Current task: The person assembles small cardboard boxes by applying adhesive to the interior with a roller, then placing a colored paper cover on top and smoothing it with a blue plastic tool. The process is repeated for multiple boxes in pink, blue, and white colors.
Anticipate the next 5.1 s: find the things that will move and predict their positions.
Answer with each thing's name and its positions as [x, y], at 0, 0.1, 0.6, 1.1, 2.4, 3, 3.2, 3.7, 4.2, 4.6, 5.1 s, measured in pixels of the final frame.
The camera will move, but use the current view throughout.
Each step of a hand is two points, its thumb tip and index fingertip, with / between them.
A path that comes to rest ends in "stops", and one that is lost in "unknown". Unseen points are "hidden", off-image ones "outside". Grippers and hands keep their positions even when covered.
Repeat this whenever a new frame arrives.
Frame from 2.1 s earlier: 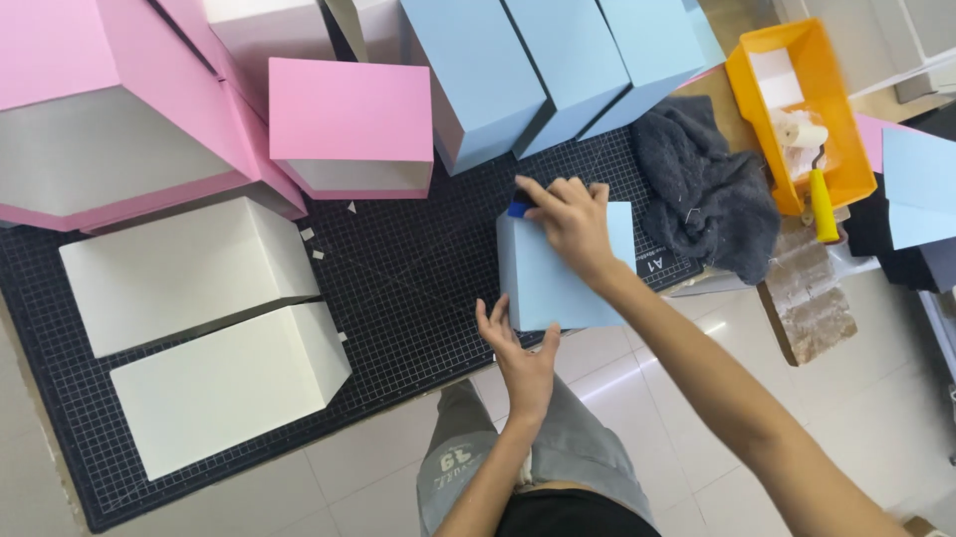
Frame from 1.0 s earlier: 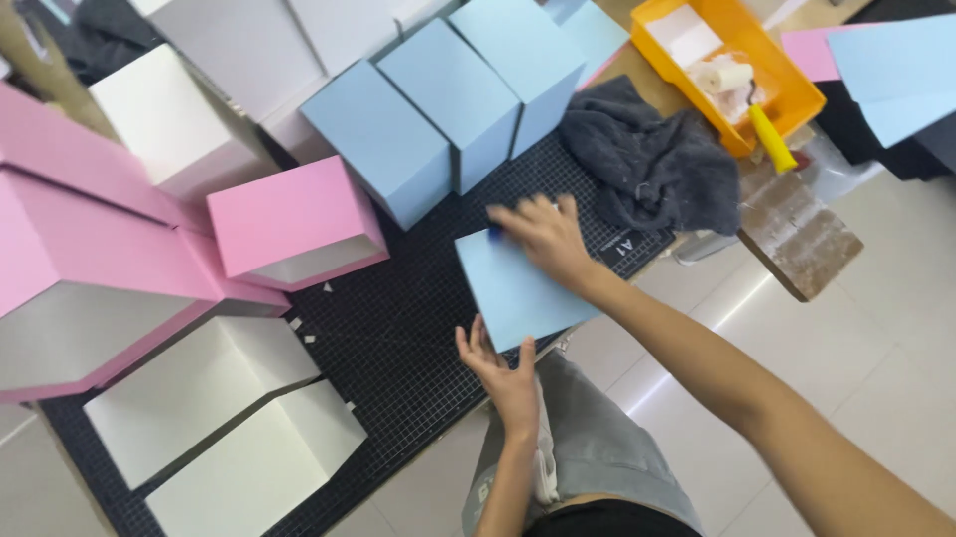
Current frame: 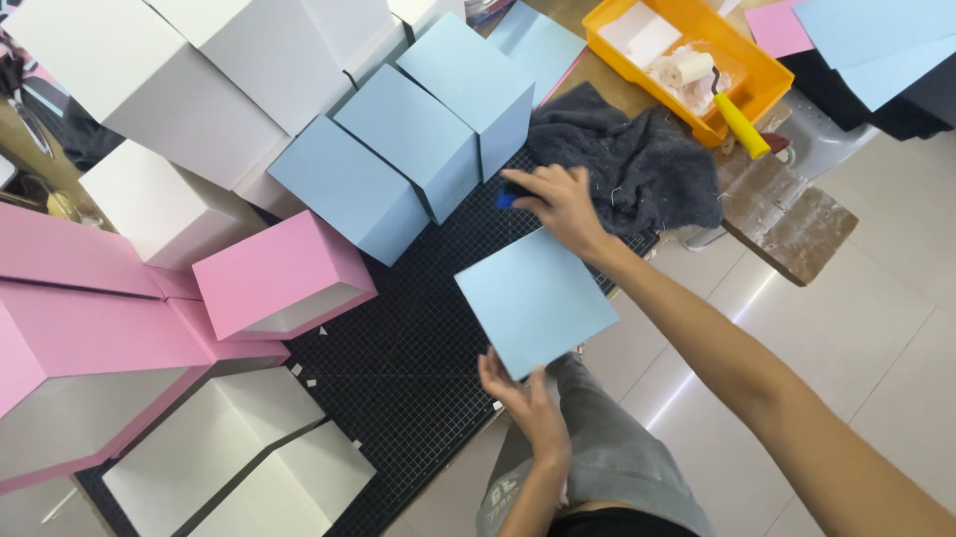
light blue paper-covered box: [536, 301] [552, 295] [578, 287] [576, 289] [525, 276] [522, 278] [523, 277] [523, 280] [521, 283] [528, 283] [528, 279]
blue plastic squeegee: [511, 195] [563, 211] [601, 350] [661, 255] [446, 276] [488, 258] [484, 258] [479, 264] [476, 267] [481, 267] [483, 263]
left hand: [537, 369]/[482, 356] [555, 377]/[501, 356] [602, 244]/[585, 199] [604, 244]/[587, 200] [566, 354]/[527, 322] [442, 302]/[441, 299] [440, 303]/[439, 301] [448, 315]/[445, 311] [484, 341]/[481, 336] [519, 360]/[515, 354] [548, 374]/[545, 372]
right hand: [520, 205]/[510, 176] [565, 221]/[563, 184] [615, 348]/[599, 330] [654, 279]/[659, 254] [465, 270]/[443, 248] [487, 268]/[477, 230] [484, 267]/[474, 232] [477, 273]/[467, 237] [474, 276]/[464, 241] [479, 275]/[469, 241] [482, 269]/[473, 236]

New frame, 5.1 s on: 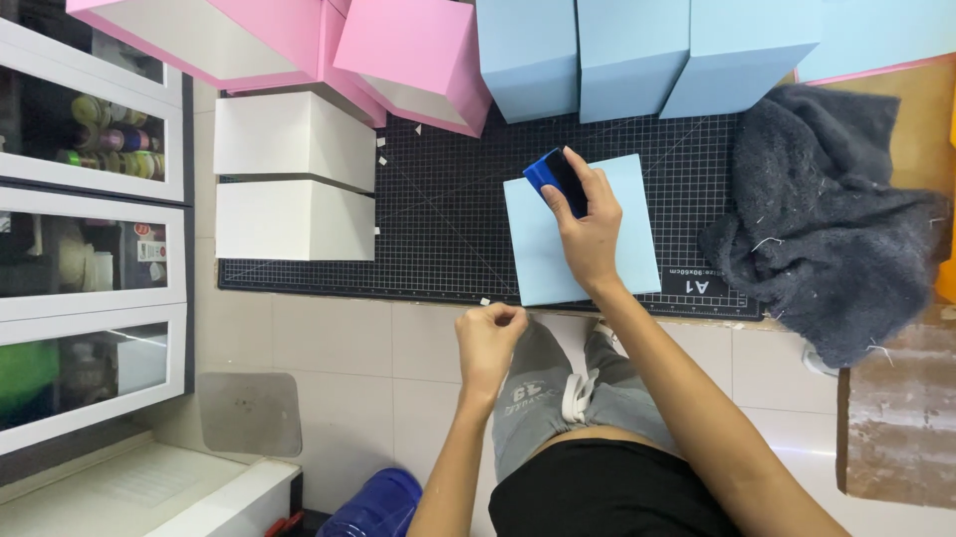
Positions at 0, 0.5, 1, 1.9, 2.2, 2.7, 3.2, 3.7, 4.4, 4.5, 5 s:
light blue paper-covered box: [581, 231] [581, 229] [582, 228] [556, 227] [562, 228] [563, 226] [564, 228] [563, 230] [561, 225] [562, 226] [541, 226]
blue plastic squeegee: [554, 180] [527, 294] [528, 308] [537, 226] [536, 230] [534, 228] [536, 228] [535, 229] [583, 319] [604, 299] [599, 191]
left hand: [523, 314]/[524, 311] [543, 183]/[533, 149] [552, 180]/[545, 151] [491, 180]/[494, 175] [498, 173]/[501, 170] [498, 175]/[501, 172] [498, 228]/[502, 224] [497, 280]/[501, 275] [502, 190]/[501, 174] [489, 218]/[489, 208] [480, 201]/[485, 193]
right hand: [549, 186]/[568, 150] [538, 290]/[525, 277] [540, 313]/[525, 308] [546, 189]/[547, 191] [545, 192]/[542, 195] [543, 190]/[541, 196] [545, 191]/[543, 198] [545, 190]/[543, 199] [576, 282]/[573, 302] [604, 263]/[602, 289] [598, 176]/[645, 146]

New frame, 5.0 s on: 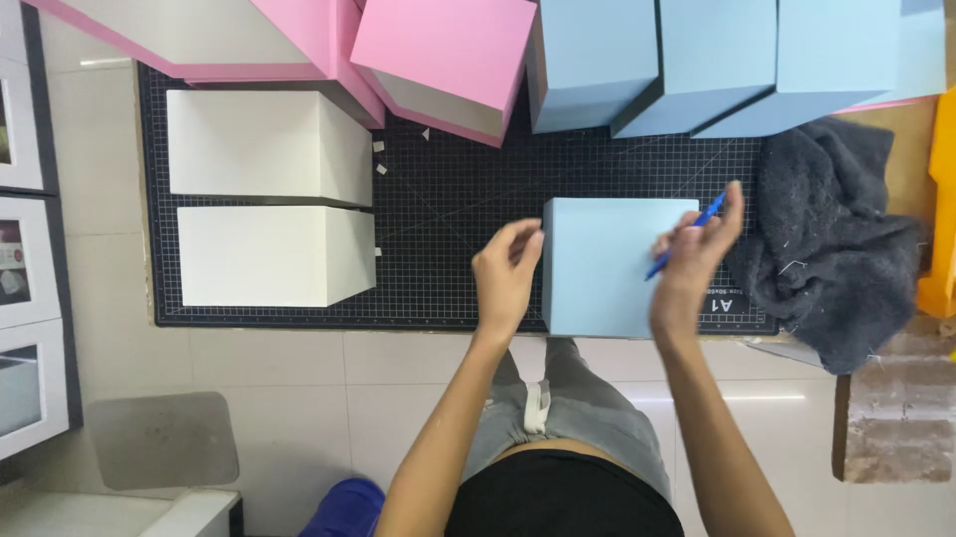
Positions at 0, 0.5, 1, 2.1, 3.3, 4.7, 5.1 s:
light blue paper-covered box: [617, 267] [620, 265] [626, 265] [625, 273] [625, 264] [637, 263] [636, 262]
blue plastic squeegee: [689, 234] [661, 219] [668, 209] [664, 212] [667, 204] [635, 212] [632, 208]
left hand: [540, 236]/[540, 224] [548, 202]/[551, 199] [549, 223]/[554, 219] [549, 333]/[554, 330] [554, 275]/[551, 264] [565, 285]/[570, 282] [567, 326]/[570, 325]
right hand: [701, 223]/[738, 188] [653, 209]/[684, 174] [652, 208]/[678, 173] [646, 212]/[671, 178] [657, 214]/[681, 178] [635, 223]/[650, 183] [631, 222]/[648, 182]

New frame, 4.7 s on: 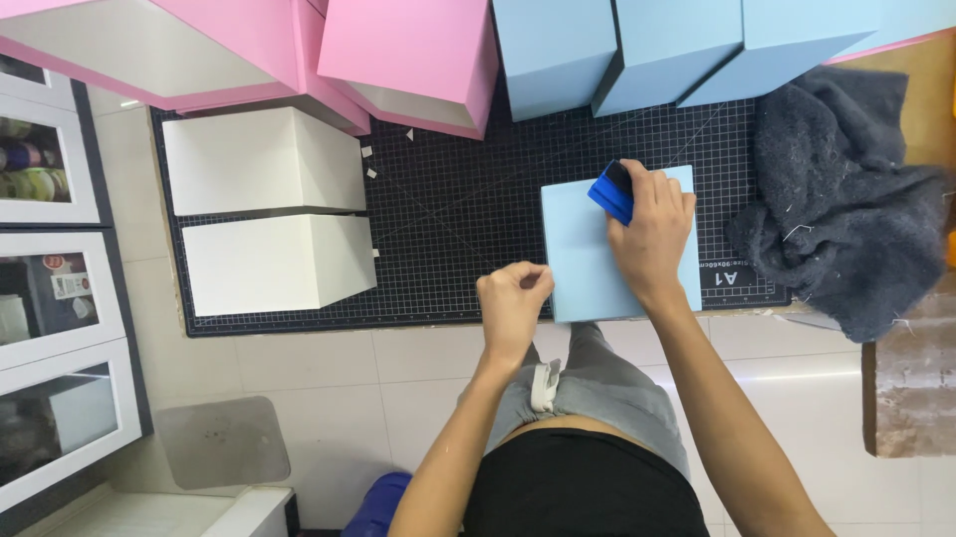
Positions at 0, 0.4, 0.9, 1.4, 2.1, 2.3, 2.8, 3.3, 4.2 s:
light blue paper-covered box: [620, 245] [618, 243] [614, 246] [617, 248] [622, 250] [620, 251] [618, 250] [623, 252] outside
blue plastic squeegee: [614, 192] [611, 189] [678, 248] [618, 316] [648, 303] [673, 224] [760, 195] [797, 222] [797, 222]
left hand: [547, 273]/[553, 269] [552, 314]/[556, 313] [559, 256]/[560, 235] [656, 213]/[647, 149] [651, 204]/[639, 146] [656, 211]/[638, 145] [704, 309]/[691, 242] [518, 285]/[499, 260] [530, 5]/outside
right hand: [617, 204]/[624, 161] [613, 204]/[622, 161] [668, 250]/[713, 208] [603, 328]/[608, 311] [651, 308]/[649, 294] [675, 228]/[665, 207] [755, 196]/[791, 165] [752, 240]/[757, 202] [740, 143]/[698, 113]

